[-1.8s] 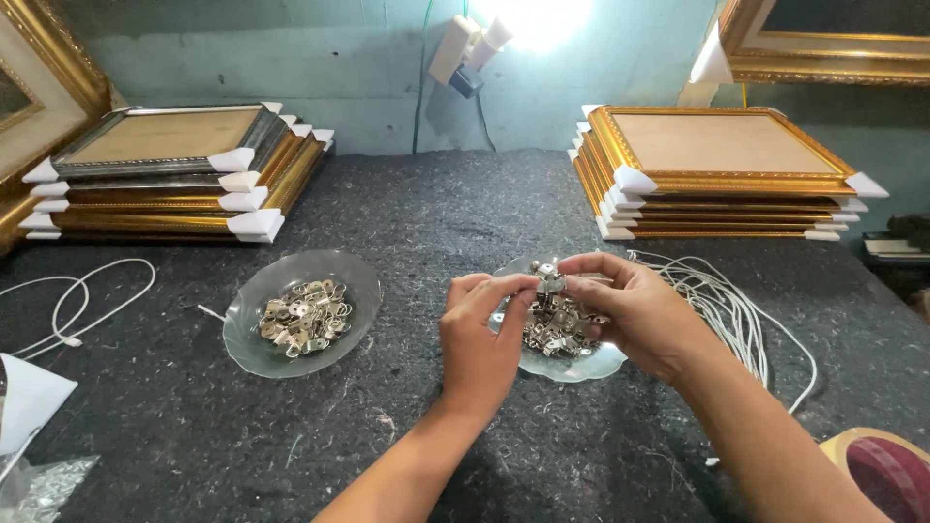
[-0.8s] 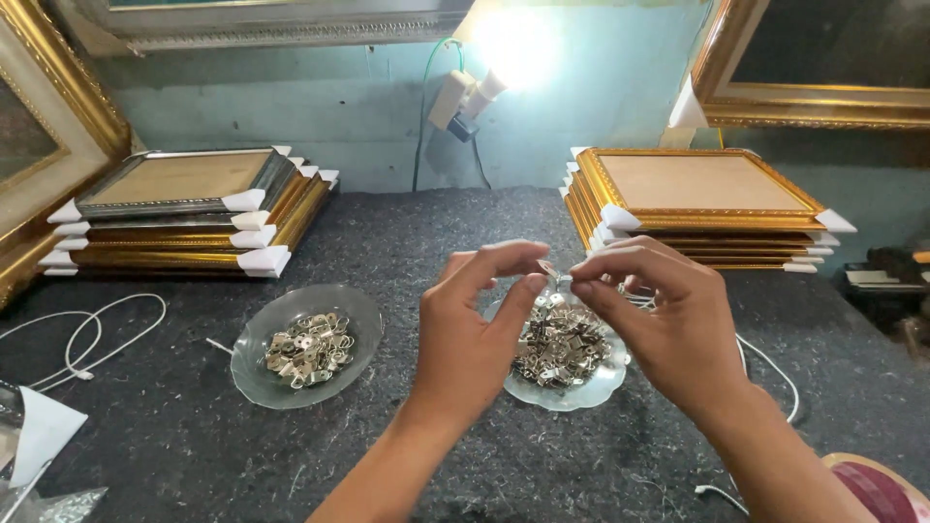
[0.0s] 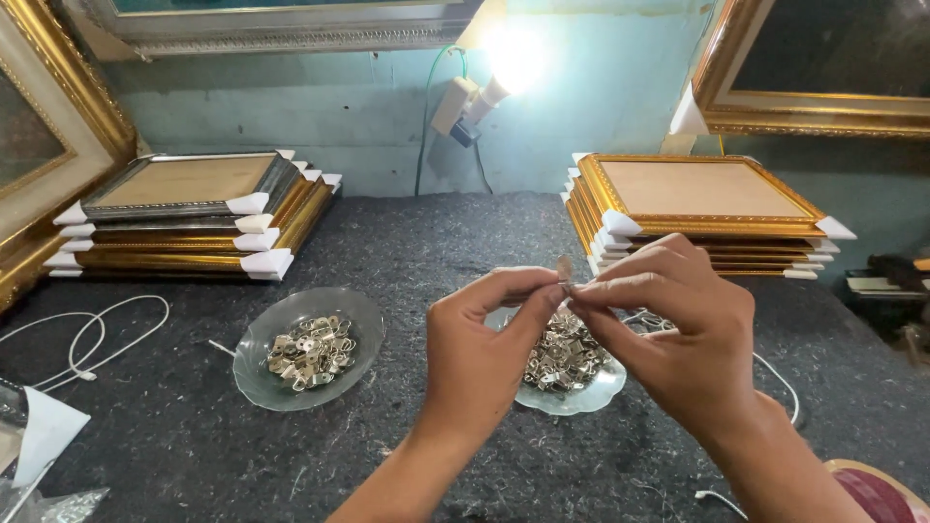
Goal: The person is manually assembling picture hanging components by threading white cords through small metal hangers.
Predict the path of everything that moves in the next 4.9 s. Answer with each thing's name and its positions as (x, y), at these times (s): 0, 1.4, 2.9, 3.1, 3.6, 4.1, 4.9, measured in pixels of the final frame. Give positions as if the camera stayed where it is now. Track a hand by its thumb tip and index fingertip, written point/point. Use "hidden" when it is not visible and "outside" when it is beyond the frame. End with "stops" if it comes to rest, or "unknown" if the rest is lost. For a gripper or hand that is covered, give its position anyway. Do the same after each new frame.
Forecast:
left hand: (559, 291)/(563, 276) (560, 286)/(558, 301) (559, 297)/(553, 295) (557, 294)/(557, 290) (553, 286)/(556, 281) (556, 292)/(557, 290) (562, 299)/(577, 284)
right hand: (569, 306)/(579, 299) (596, 270)/(570, 267) (600, 259)/(565, 284) (571, 286)/(567, 286) (575, 290)/(580, 277) (577, 288)/(583, 283) (579, 288)/(590, 281)

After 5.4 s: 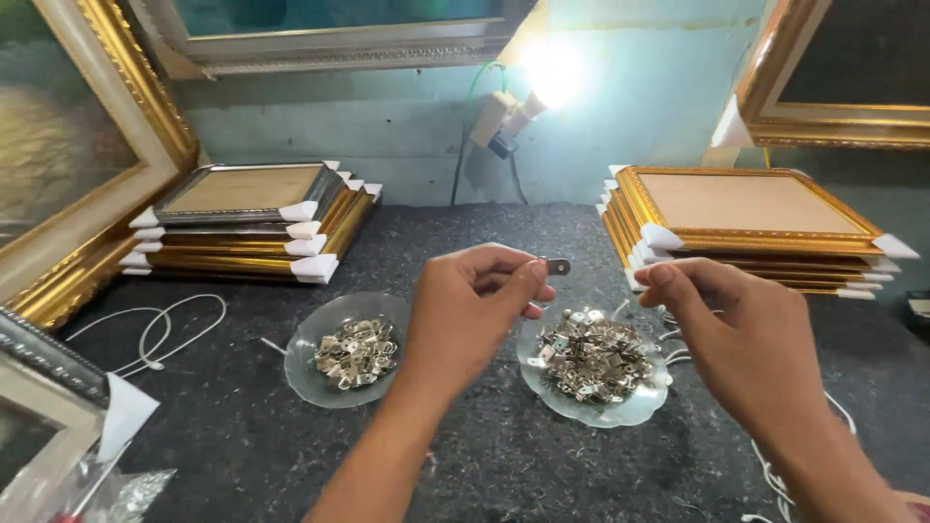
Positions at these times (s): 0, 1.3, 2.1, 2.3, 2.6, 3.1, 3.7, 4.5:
small metal D-ring hanger: hidden hidden (590, 330) (573, 320) (572, 314) (587, 293) (606, 292) (607, 294)
left hand: (543, 269)/(548, 275) (598, 353)/(610, 356) (591, 342)/(592, 323) (567, 325)/(576, 315) (559, 317)/(573, 312) (566, 301)/(579, 296) (583, 305)/(595, 300) (595, 310)/(604, 308)
right hand: (653, 267)/(636, 285) (622, 367)/(614, 358) (592, 332)/(591, 342) (598, 360)/(601, 362) (612, 385)/(608, 377) (615, 311)/(611, 294) (621, 303)/(621, 295) (605, 315)/(611, 284)

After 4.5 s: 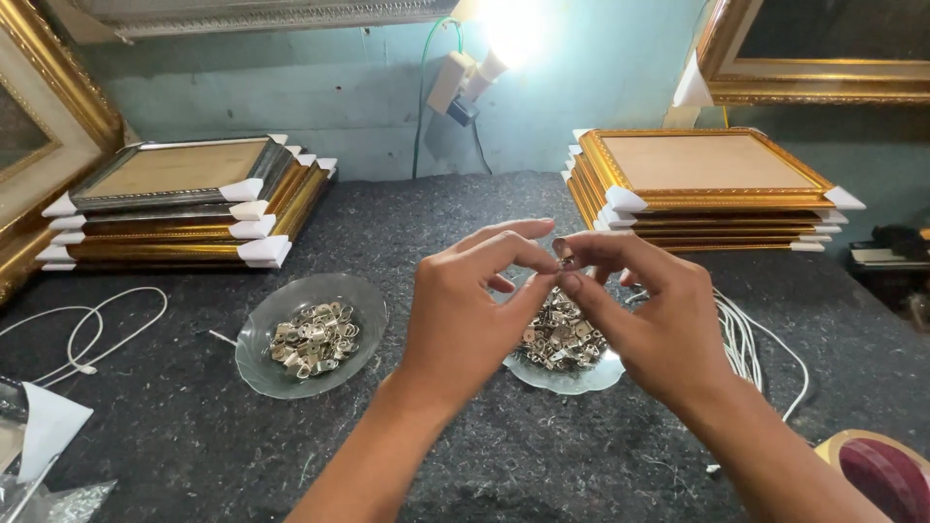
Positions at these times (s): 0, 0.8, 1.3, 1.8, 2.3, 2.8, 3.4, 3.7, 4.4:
left hand: (552, 275)/(560, 272) (564, 270)/(533, 252) (549, 262)/(489, 247) (550, 262)/(547, 252) (561, 283)/(562, 259) (561, 270)/(560, 279) (549, 265)/(549, 304) (555, 277)/(533, 311) (550, 264)/(558, 264)
right hand: (563, 280)/(569, 246) (570, 276)/(569, 267) (550, 291)/(553, 284) (557, 264)/(547, 268) (565, 264)/(572, 250) (576, 261)/(573, 268) (575, 269)/(565, 282) (576, 277)/(577, 279) (570, 280)/(576, 281)

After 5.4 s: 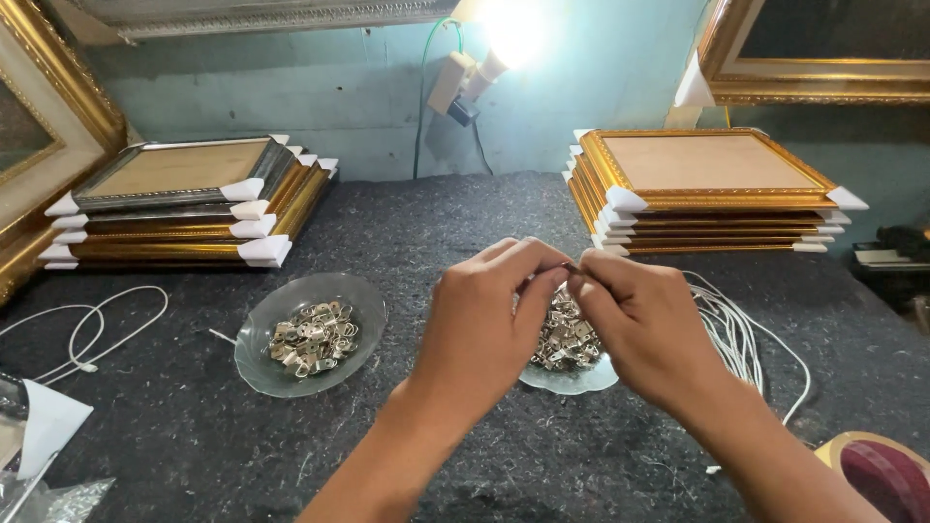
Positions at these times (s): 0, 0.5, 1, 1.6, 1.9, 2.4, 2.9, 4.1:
small metal D-ring hanger: (571, 267) (569, 264) (571, 287) (552, 274) (562, 266) (529, 260) hidden hidden
left hand: (559, 272)/(565, 276) (560, 264)/(566, 271) (566, 301)/(538, 332) (536, 282)/(532, 311) (546, 278)/(543, 313) (512, 266)/(516, 257) (245, 241)/(257, 245) (536, 328)/(541, 305)
right hand: (578, 277)/(608, 316) (587, 276)/(570, 308) (587, 292)/(580, 319) (562, 272)/(551, 301) (602, 248)/(565, 269) (567, 251)/(557, 270) (591, 242)/(579, 267) (571, 336)/(576, 333)

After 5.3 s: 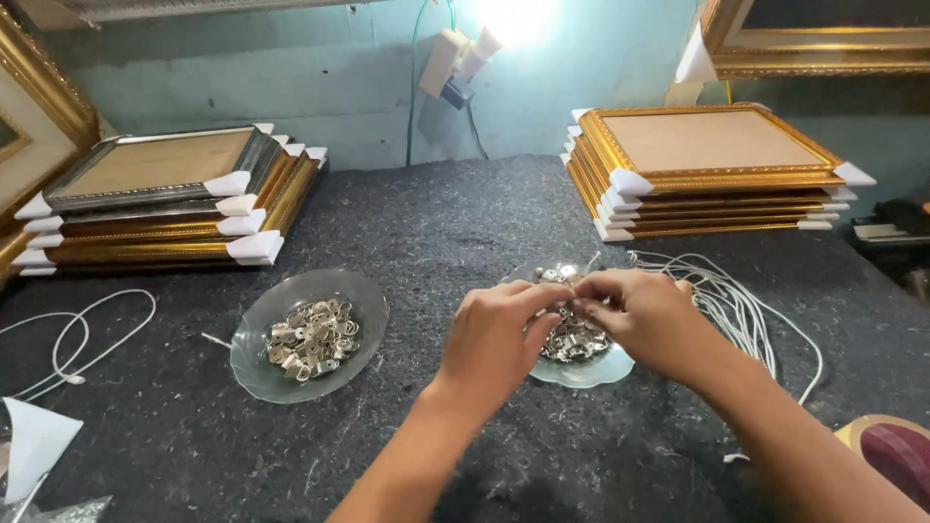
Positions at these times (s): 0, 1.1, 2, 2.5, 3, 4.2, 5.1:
small metal D-ring hanger: (571, 295) (561, 287) (553, 279) (555, 281) (558, 273) (570, 263) (567, 249)
left hand: (555, 318)/(570, 294) (559, 298)/(553, 279) (551, 290)/(546, 269) (553, 290)/(548, 274) (552, 283)/(542, 263) (558, 260)/(550, 253) (571, 261)/(562, 249)
right hand: (582, 310)/(571, 311) (589, 343)/(585, 344) (597, 330)/(593, 324) (579, 342)/(588, 345) (575, 273)/(576, 268) (576, 267)/(576, 238) (576, 277)/(588, 232)

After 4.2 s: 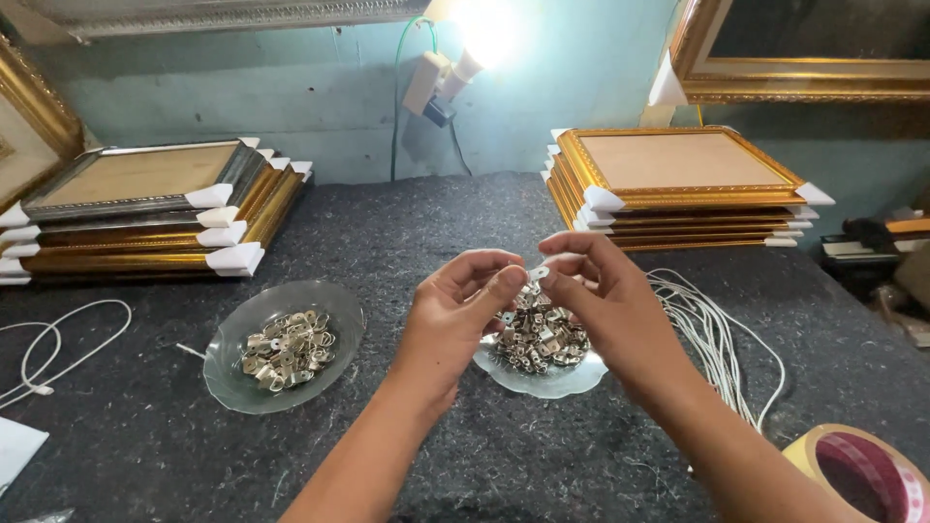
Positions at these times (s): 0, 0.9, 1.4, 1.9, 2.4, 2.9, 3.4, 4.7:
left hand: (521, 269)/(516, 263) (533, 270)/(527, 259) (550, 285)/(543, 273) (534, 272)/(528, 269) (526, 281)/(526, 281) (530, 282)/(533, 295) (532, 294)/(535, 309) (546, 280)/(537, 285)
right hand: (540, 277)/(542, 249) (537, 285)/(550, 243) (549, 269)/(548, 255) (561, 244)/(546, 249) (549, 274)/(553, 261) (552, 280)/(558, 270) (554, 280)/(558, 280) (569, 259)/(550, 274)

